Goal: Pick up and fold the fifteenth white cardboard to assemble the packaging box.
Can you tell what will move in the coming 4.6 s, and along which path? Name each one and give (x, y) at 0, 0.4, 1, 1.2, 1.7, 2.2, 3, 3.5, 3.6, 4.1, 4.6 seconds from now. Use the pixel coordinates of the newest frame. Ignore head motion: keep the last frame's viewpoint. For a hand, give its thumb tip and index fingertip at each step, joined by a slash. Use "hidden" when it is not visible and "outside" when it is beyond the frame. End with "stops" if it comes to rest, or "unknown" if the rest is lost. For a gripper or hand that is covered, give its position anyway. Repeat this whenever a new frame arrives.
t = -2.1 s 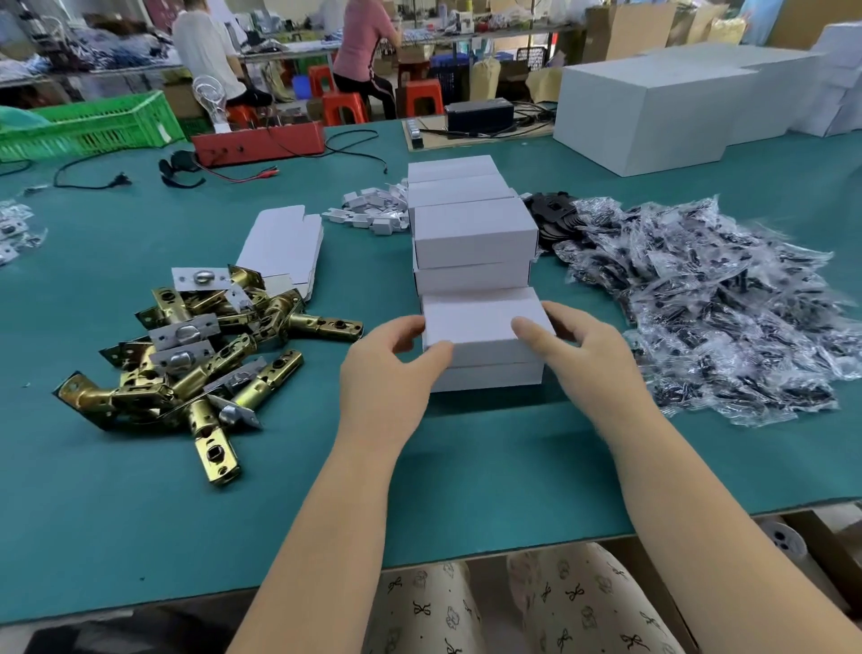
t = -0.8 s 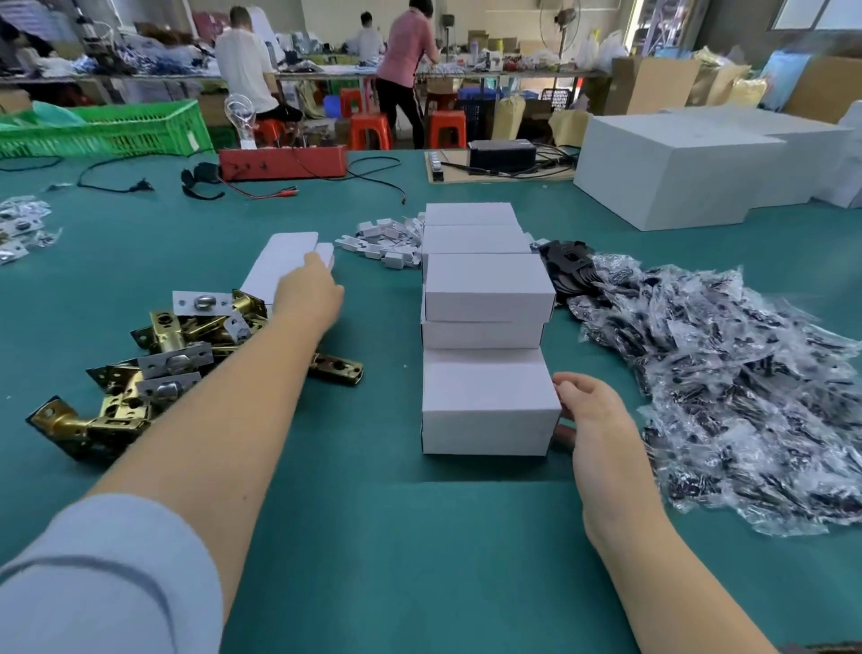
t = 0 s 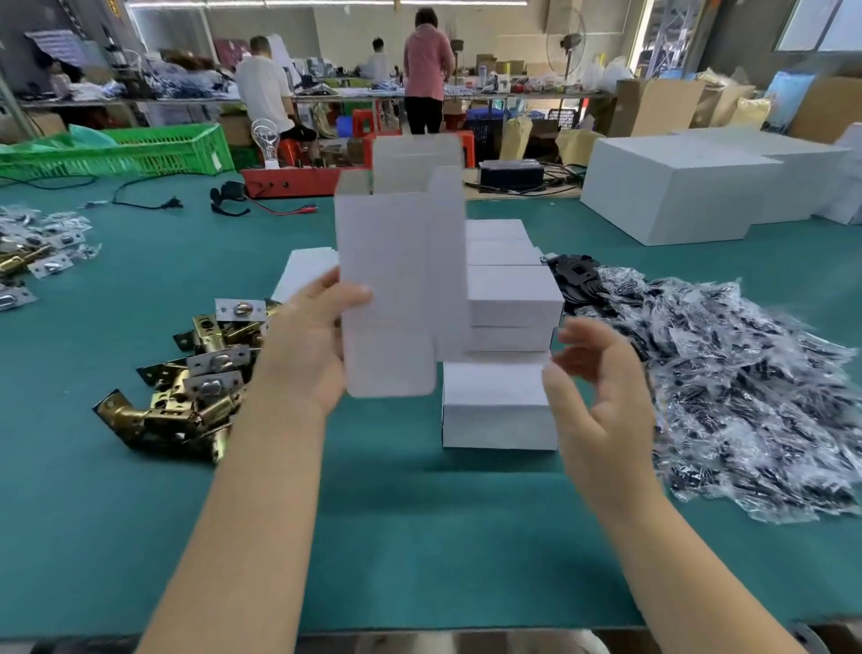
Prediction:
white folding cardboard box: (397, 270) (456, 375) (481, 404) (494, 393) (488, 355) (524, 378) (536, 396) (522, 408) (526, 413) (558, 464) (558, 469)
right hand: (543, 361)/(558, 320) (474, 370)/(521, 277) (504, 299)/(531, 337) (513, 305)/(532, 310) (528, 326)/(527, 359) (557, 330)/(539, 309) (544, 360)/(556, 278) (528, 352)/(528, 307) (531, 352)/(527, 321) (531, 397)/(506, 364) (514, 397)/(524, 365)

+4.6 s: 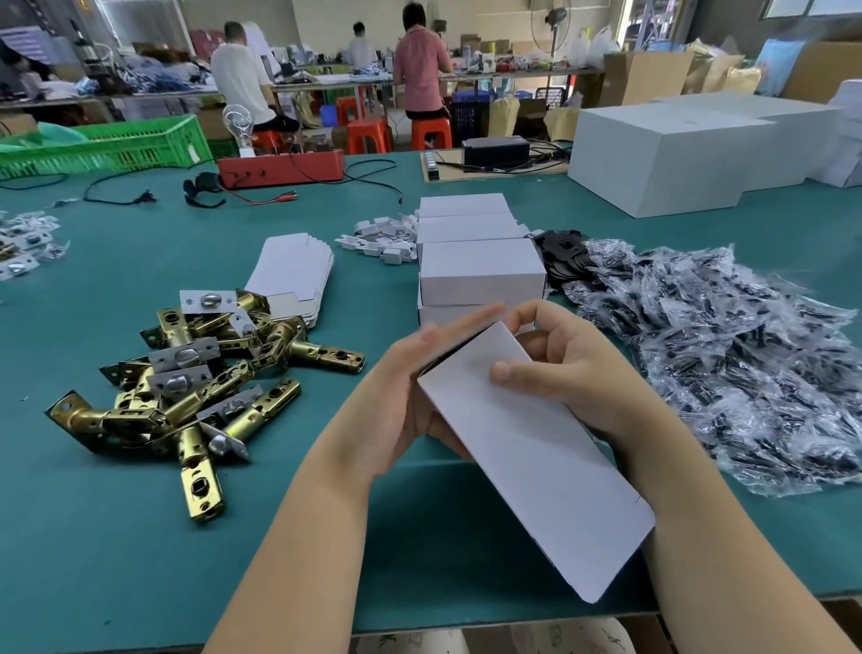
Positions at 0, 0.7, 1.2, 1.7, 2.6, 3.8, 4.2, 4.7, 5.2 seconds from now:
white folding cardboard box: (532, 452) (484, 291) (508, 306) (510, 310) (504, 357) (504, 405) (488, 424) (475, 424) (424, 362)
left hand: (463, 320)/(509, 315) (401, 300)/(375, 244) (394, 301)/(394, 255) (414, 303)/(425, 264) (456, 337)/(432, 384) (458, 340)/(470, 292) (485, 375)/(467, 287) (492, 371)/(431, 298) (397, 313)/(353, 303)
right hand: (491, 377)/(502, 342) (516, 314)/(517, 295) (547, 303)/(535, 280) (549, 304)/(537, 280) (520, 332)/(534, 283) (499, 332)/(483, 322) (511, 321)/(492, 290) (571, 321)/(539, 303) (400, 435)/(432, 303)

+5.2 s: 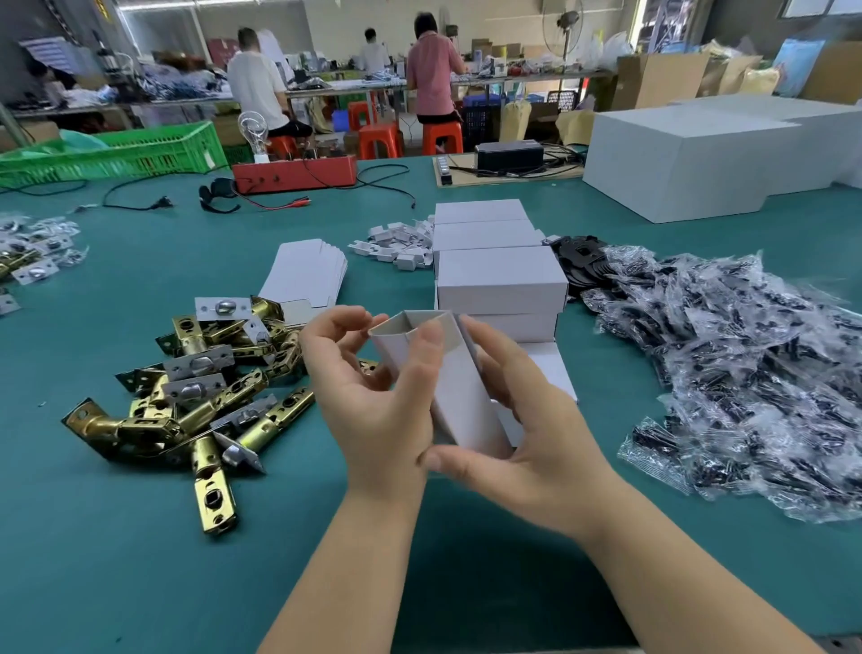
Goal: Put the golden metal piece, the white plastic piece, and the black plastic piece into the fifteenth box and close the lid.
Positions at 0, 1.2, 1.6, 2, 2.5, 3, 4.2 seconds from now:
white folding cardboard box: (444, 378) (506, 328) (416, 399) (354, 345) (350, 369) (352, 370) (363, 372)
golden metal latch: (364, 367) (355, 325) (331, 268) (297, 241) (336, 294) (326, 306) (348, 339)
left hand: (418, 327)/(371, 315) (349, 281)/(352, 272) (323, 207)/(307, 201) (265, 172)/(262, 169) (328, 231)/(330, 209) (309, 239)/(299, 225) (366, 257)/(387, 263)
right hand: (418, 452)/(453, 315) (528, 331)/(538, 294) (413, 426)/(467, 403) (333, 375)/(384, 354) (335, 378)/(381, 368) (332, 385)/(379, 378) (372, 359)/(369, 342)

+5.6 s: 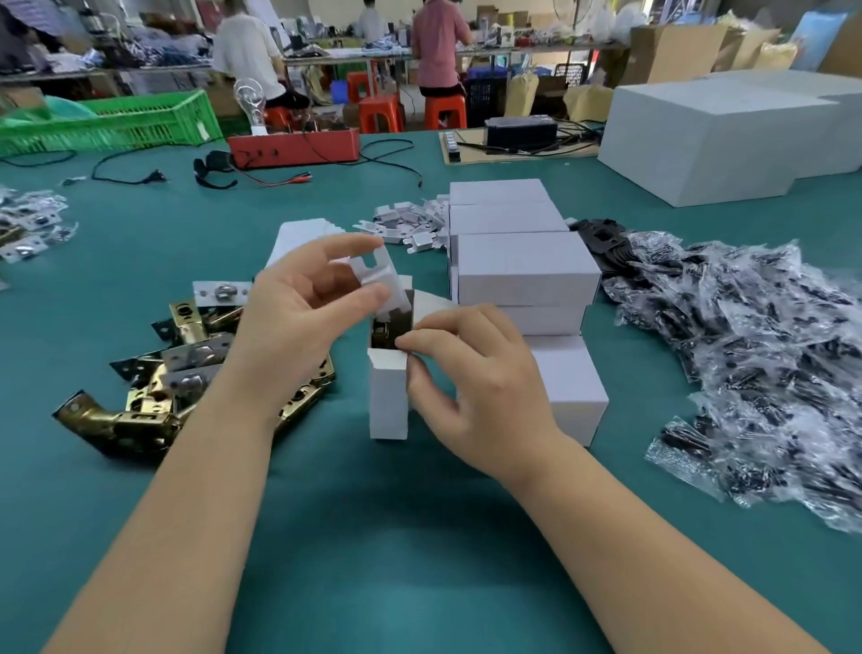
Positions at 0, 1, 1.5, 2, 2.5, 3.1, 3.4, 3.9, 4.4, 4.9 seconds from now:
white folding cardboard box: (391, 371) (390, 366) (409, 360) stops
golden metal latch: (385, 332) (380, 334) (417, 347) (420, 343) stops
left hand: (389, 289)/(390, 244) (397, 300)/(425, 269) (420, 408)/(437, 299) (423, 412)/(442, 304) stops
right hand: (416, 345)/(406, 334) (647, 221)/(623, 209) unknown

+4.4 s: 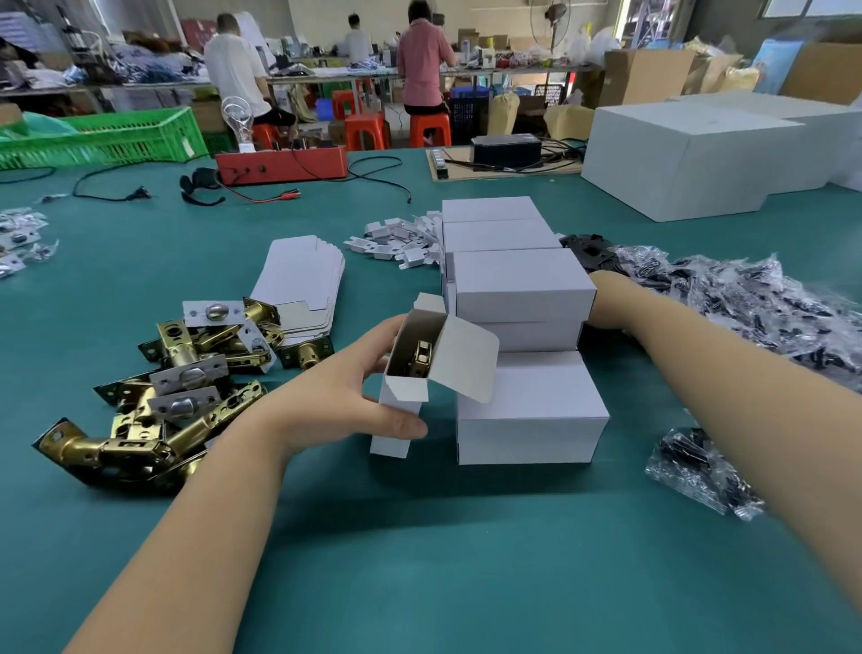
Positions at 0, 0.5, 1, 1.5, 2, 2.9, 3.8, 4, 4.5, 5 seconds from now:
white folding cardboard box: (408, 379) (409, 379) (401, 382) (394, 408) (406, 381) (422, 402) (413, 405) (412, 395) stops
golden metal latch: (422, 356) (419, 356) (414, 366) (413, 380) (396, 352) hidden (439, 371) (428, 369) (425, 367) (431, 374)
black plastic plate: hidden (603, 268) (615, 241) (405, 359) (386, 337) (430, 369) (418, 372) (405, 364) (405, 365) (407, 372)
left hand: (425, 432)/(444, 324) (425, 432)/(444, 324) (412, 446)/(439, 330) (398, 457)/(453, 365) (418, 437)/(450, 325) (440, 456)/(466, 345) (428, 450)/(460, 351) (420, 446)/(453, 344) (418, 444)/(452, 345) (419, 458)/(454, 355)
right hand: (576, 306)/(583, 315) (610, 273)/(604, 262) (622, 220)/(619, 209) (432, 329)/(408, 335) (492, 323)/(464, 321) (465, 357)/(423, 374) (448, 342)/(421, 358) (646, 246)/(596, 229) (619, 320)/(614, 316) (675, 256)/(659, 267)

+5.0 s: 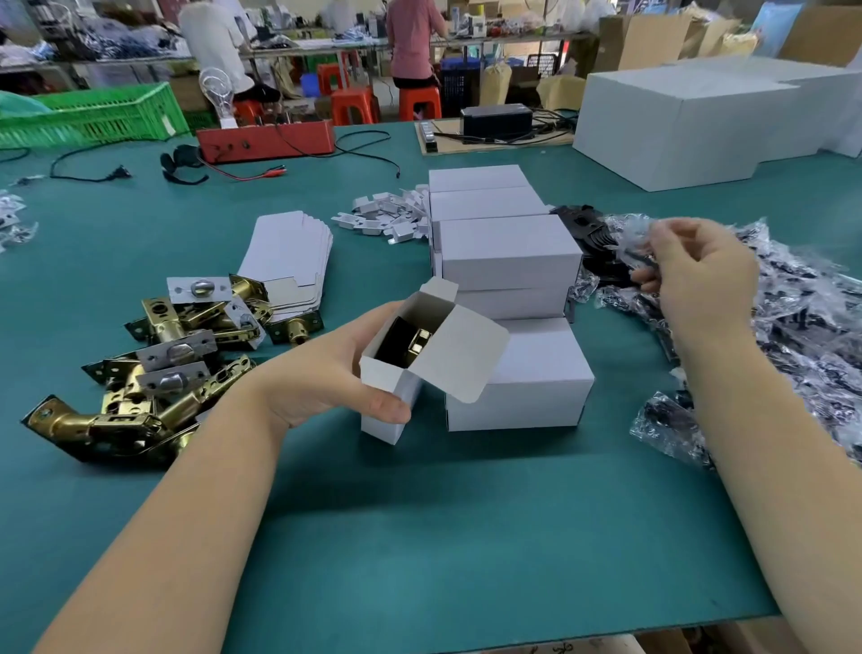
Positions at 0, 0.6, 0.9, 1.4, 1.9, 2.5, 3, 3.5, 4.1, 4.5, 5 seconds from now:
white folding cardboard box: (400, 365) (388, 384) (386, 386) (391, 382) (391, 368) (385, 371) (401, 365) (397, 374) (376, 382) (374, 382) (360, 389)
golden metal latch: (419, 342) hidden hidden hidden hidden (383, 318) hidden hidden hidden hidden hidden
small clear bag of screws: (636, 247) (397, 341) (385, 341) hidden hidden hidden hidden hidden hidden hidden hidden
left hand: (408, 423)/(442, 325) (407, 414)/(444, 332) (401, 410)/(424, 374) (406, 417)/(437, 348) (411, 386)/(438, 311) (378, 350)/(406, 284) (404, 335)/(402, 276) (430, 341)/(388, 218) (387, 363)/(405, 272) (347, 308)/(372, 287) (349, 326)/(391, 295)
right hand: (662, 220)/(647, 232) (385, 341)/(367, 342) (387, 330)/(372, 347) (401, 332)/(381, 324) (350, 366)/(382, 354) (391, 316)/(389, 330) (443, 285)/(479, 231) (393, 297)/(384, 282) (373, 301)/(386, 324) (363, 305)/(362, 303) (364, 369)/(352, 329)

